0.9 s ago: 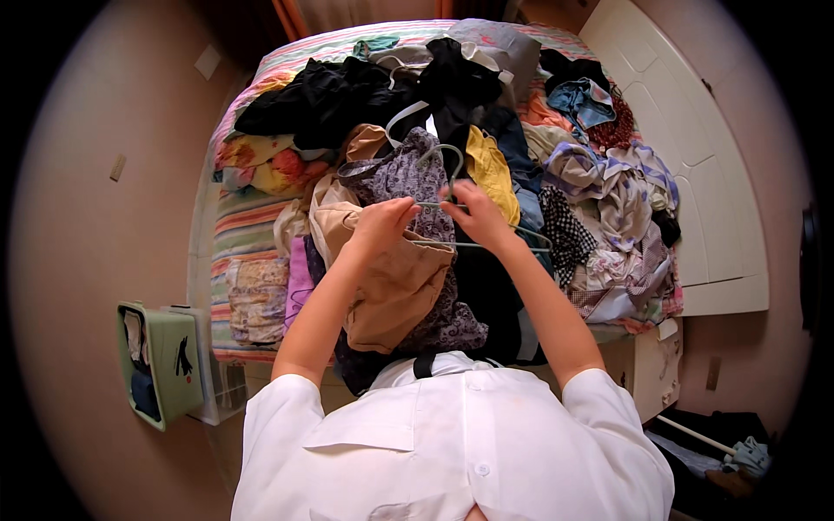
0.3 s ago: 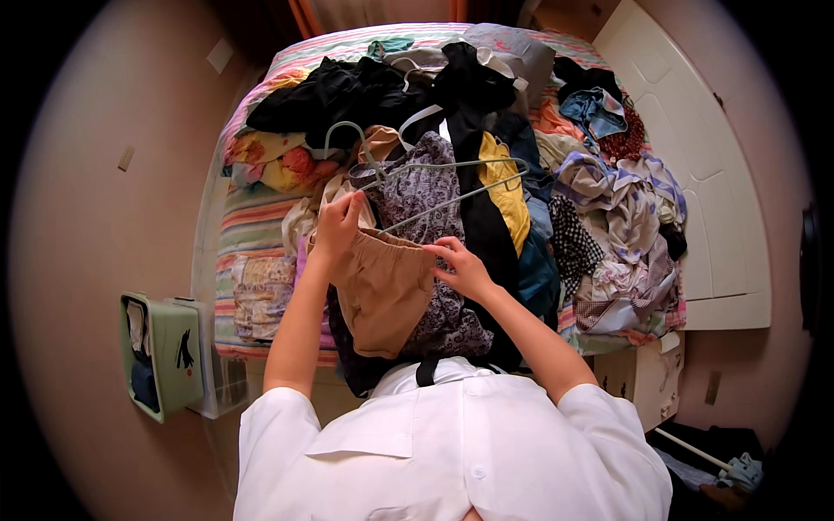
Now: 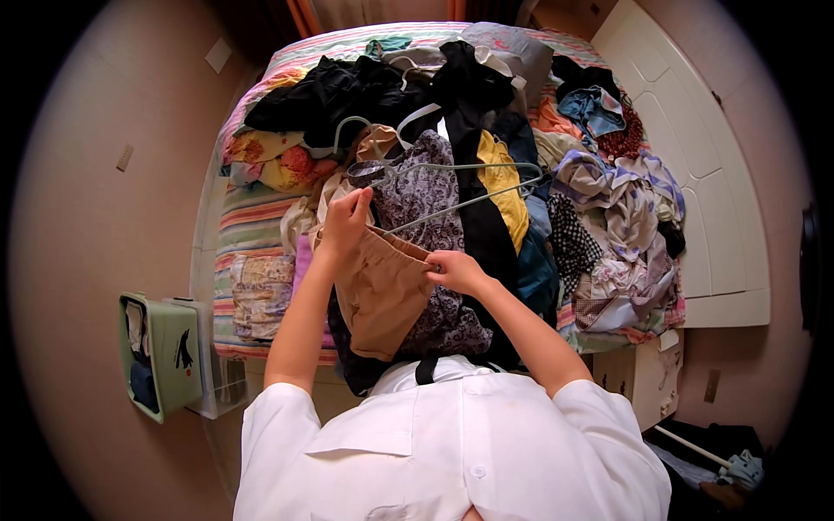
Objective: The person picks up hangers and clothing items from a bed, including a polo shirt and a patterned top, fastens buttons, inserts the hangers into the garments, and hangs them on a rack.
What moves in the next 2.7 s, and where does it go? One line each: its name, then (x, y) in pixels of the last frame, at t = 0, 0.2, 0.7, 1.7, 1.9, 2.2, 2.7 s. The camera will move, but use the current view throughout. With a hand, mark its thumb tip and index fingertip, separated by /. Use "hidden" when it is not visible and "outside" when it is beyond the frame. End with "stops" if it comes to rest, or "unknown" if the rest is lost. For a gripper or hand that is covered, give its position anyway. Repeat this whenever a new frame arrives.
beige shorts: (383, 287) (403, 277) (432, 280) (521, 301) (588, 362) (626, 480) outside
pale green hanger: (410, 194) (393, 209) (389, 234) (549, 264) (618, 328) (661, 454) outside
left hand: (369, 191)/(361, 207) (344, 205)/(338, 220) (350, 233)/(343, 244) (528, 246)/(511, 239) (612, 311)/(598, 300) (664, 436)/(658, 427) outside/(646, 515)
right hand: (427, 275)/(428, 266) (481, 241)/(493, 252) (493, 229)/(510, 245) (578, 323)/(577, 317) (627, 407)/(632, 397) outside/(616, 520) outside

